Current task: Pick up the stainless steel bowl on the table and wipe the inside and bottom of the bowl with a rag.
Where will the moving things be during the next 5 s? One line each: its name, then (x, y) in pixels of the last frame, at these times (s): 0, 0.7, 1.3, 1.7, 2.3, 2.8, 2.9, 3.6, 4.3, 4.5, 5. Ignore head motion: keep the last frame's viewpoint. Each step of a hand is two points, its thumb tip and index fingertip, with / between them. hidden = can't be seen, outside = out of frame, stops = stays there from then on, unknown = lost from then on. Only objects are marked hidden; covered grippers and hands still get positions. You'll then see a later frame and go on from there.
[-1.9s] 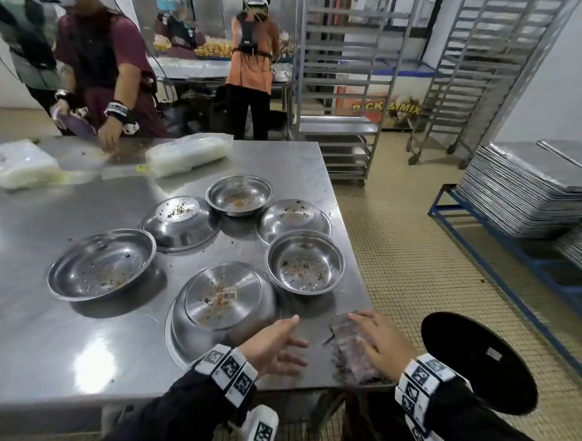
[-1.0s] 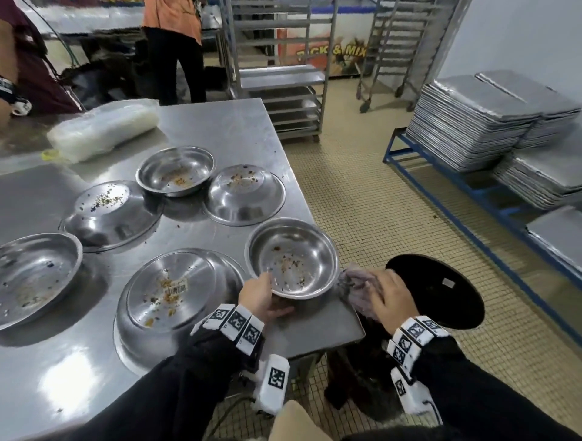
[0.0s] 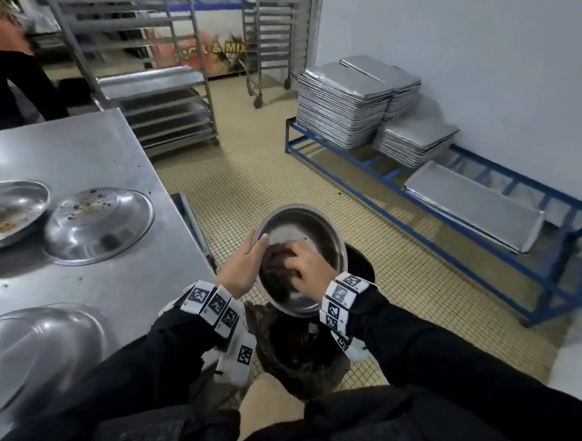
small stainless steel bowl: (301, 259) (298, 203) (294, 197) (301, 205) (290, 196) (288, 190) (285, 191) (285, 181) (288, 192) (284, 192) (272, 180)
grey-pink rag: (277, 266) (300, 197) (305, 230) (293, 197) (303, 229) (285, 207) (276, 224) (276, 211) (314, 178) (312, 163) (320, 174)
left hand: (270, 229)/(270, 227) (275, 187)/(271, 177) (275, 188)/(270, 175) (275, 183)/(275, 180) (273, 179)/(271, 170) (263, 176)/(261, 164) (260, 177)/(258, 164) (252, 173)/(246, 161) (258, 176)/(249, 170) (252, 176)/(259, 170) (267, 204)/(239, 179)
right hand: (293, 275)/(285, 268) (310, 209)/(303, 204) (313, 227)/(304, 226) (296, 192)/(289, 184) (313, 224)/(306, 224) (296, 216)/(284, 208) (291, 230)/(276, 225) (286, 225)/(269, 212) (309, 199)/(312, 174) (309, 184)/(319, 158) (311, 178)/(313, 173)

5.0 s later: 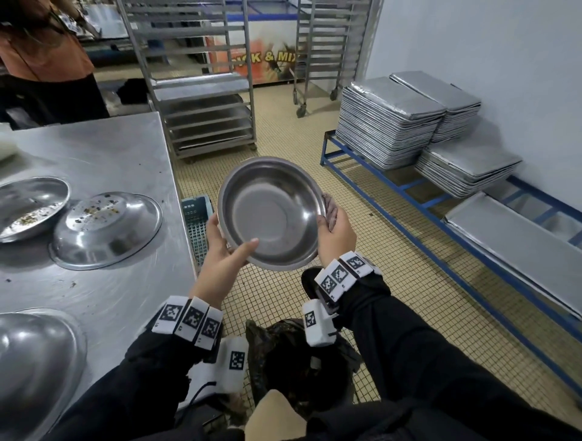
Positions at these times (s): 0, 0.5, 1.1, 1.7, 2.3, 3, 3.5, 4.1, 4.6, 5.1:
small stainless steel bowl: (271, 213) (257, 231) (268, 235) (269, 241) (269, 236) (257, 223) (256, 237) (260, 247) (260, 248) (236, 229)
grey-pink rag: (330, 210) (284, 232) (258, 249) (295, 228) (319, 212) (240, 250) (267, 239) (293, 225) (311, 223) (292, 223)
left hand: (256, 244)/(231, 210) (226, 220)/(221, 204) (236, 225)/(227, 208) (236, 227)/(239, 216) (246, 242)/(230, 217) (219, 218)/(226, 212) (221, 221)/(222, 218) (221, 223)/(241, 237) (229, 242)/(234, 239) (207, 237)/(206, 223)
right hand: (318, 215)/(322, 208) (284, 244)/(284, 228) (275, 254)/(271, 251) (291, 251)/(294, 222) (312, 221)/(313, 221) (245, 262)/(240, 243) (279, 241)/(274, 237) (286, 246)/(291, 219) (304, 230)/(303, 230) (296, 236)/(297, 223)

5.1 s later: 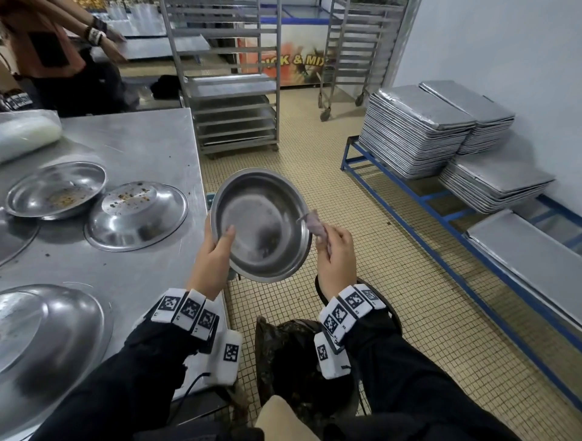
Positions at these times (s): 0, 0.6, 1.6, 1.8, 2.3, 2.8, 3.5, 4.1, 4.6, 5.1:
small stainless steel bowl: (261, 225) (273, 241) (274, 258) (277, 249) (286, 251) (288, 233) (295, 223) (281, 211) (272, 221) (276, 212)
grey-pink rag: (315, 224) (286, 256) (302, 216) (318, 217) (325, 210) (342, 215) (357, 216) (345, 214) (337, 199) (340, 199)
left hand: (233, 230)/(233, 216) (238, 218)/(245, 209) (232, 227)/(254, 248) (234, 222)/(256, 236) (254, 229)/(266, 235) (255, 232)/(258, 224) (259, 227)/(254, 216) (245, 221)/(250, 216) (217, 216)/(240, 213) (236, 221)/(240, 213)
right hand: (318, 237)/(320, 224) (283, 272)/(280, 253) (301, 228)/(295, 206) (313, 222)/(311, 214) (321, 216)/(316, 204) (334, 216)/(333, 205) (343, 214)/(343, 204) (335, 212)/(341, 201) (327, 201)/(326, 192) (329, 201)/(329, 194)

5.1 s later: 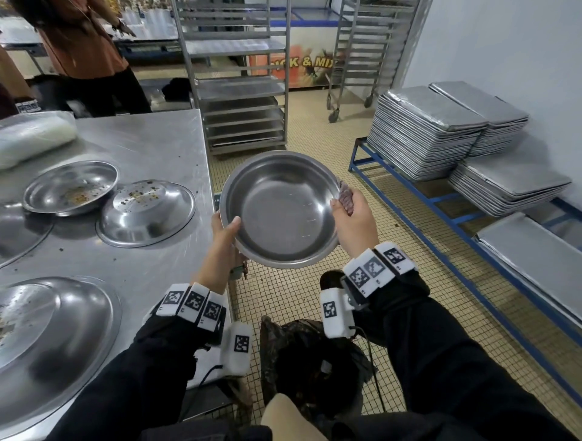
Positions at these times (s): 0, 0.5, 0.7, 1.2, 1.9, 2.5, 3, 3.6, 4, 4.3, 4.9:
small stainless steel bowl: (281, 209) (270, 202) (256, 196) (279, 231) (291, 231) (293, 215) (292, 227) (286, 243) (281, 247) (286, 246) (284, 261)
grey-pink rag: (345, 197) (331, 207) (304, 217) (316, 228) (311, 229) (327, 220) (331, 207) (316, 202) (306, 203) (339, 231) (318, 217)
left hand: (241, 218)/(246, 210) (230, 209)/(248, 209) (223, 205)/(219, 205) (251, 204)/(249, 203) (256, 215)/(267, 224) (255, 195)/(269, 204) (253, 204)/(269, 212) (263, 207)/(272, 224) (267, 205)/(268, 227) (255, 208)/(261, 222) (274, 219)/(273, 232)
right hand: (333, 199)/(333, 193) (320, 209)/(328, 194) (294, 231)/(309, 199) (312, 222)/(310, 222) (306, 248)/(307, 225) (318, 248)/(324, 216) (323, 234)/(330, 205) (319, 216)/(318, 201) (313, 212)/(312, 197) (337, 225)/(326, 228) (319, 221)/(320, 209)

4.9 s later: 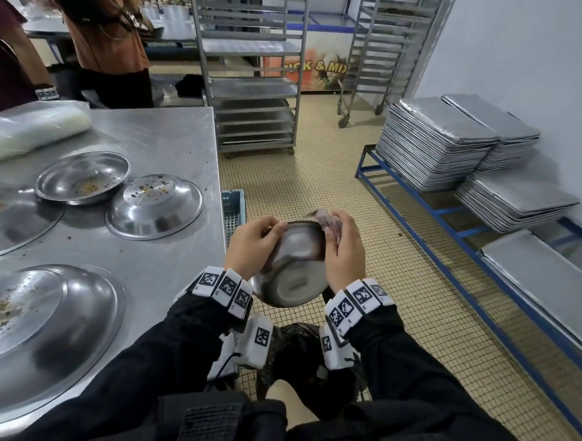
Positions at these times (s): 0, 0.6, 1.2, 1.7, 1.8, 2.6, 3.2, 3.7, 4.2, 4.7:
small stainless steel bowl: (291, 264) (291, 256) (304, 244) (305, 263) (302, 263) (305, 248) (311, 264) (300, 258) (300, 248) (313, 256)
grey-pink rag: (327, 222) (329, 240) (360, 238) (341, 222) (337, 218) (336, 206) (357, 230) (318, 213) (324, 216) (362, 241)
left hand: (284, 221)/(282, 234) (274, 215)/(275, 235) (280, 205)/(278, 219) (295, 219)/(296, 227) (291, 216)/(292, 227) (289, 207)/(293, 222) (284, 221)/(289, 214) (290, 214)/(296, 229) (286, 209)/(294, 225) (275, 220)/(285, 229)
right hand: (329, 227)/(330, 214) (332, 249)/(334, 227) (358, 232)/(349, 231) (334, 220)/(331, 221) (331, 218)/(334, 213) (338, 226)/(341, 202) (351, 225)/(345, 229) (314, 233)/(316, 215) (323, 236)/(323, 213) (370, 236)/(356, 239)

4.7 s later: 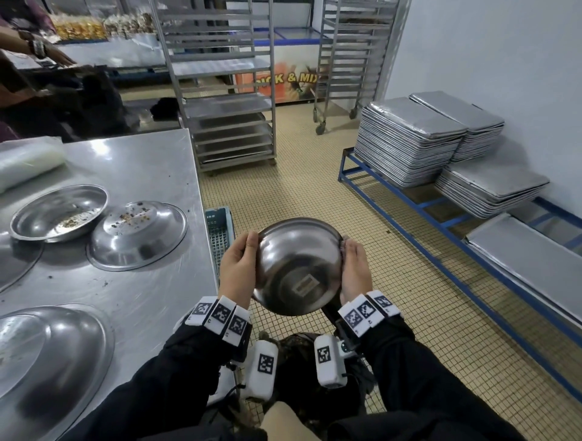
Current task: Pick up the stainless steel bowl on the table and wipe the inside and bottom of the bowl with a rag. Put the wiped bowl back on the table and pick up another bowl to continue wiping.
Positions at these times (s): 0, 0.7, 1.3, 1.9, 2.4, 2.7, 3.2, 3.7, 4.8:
small stainless steel bowl: (298, 266) (292, 273) (300, 251) (247, 237) (152, 279) (143, 294) (113, 307) hidden hidden
grey-pink rag: (345, 245) (313, 234) (329, 229) (294, 272) (209, 255) (198, 268) (92, 250) outside outside
left hand: (256, 234)/(268, 243) (281, 235)/(285, 249) (282, 237)/(279, 255) (210, 261)/(192, 239) (133, 308)/(114, 306) (124, 322)/(96, 322) (19, 340)/outside outside outside
right hand: (352, 239)/(338, 243) (306, 256)/(308, 235) (324, 231)/(332, 218) (284, 258)/(280, 252) (193, 272)/(203, 250) (187, 283)/(191, 263) (60, 265)/(66, 242) outside outside

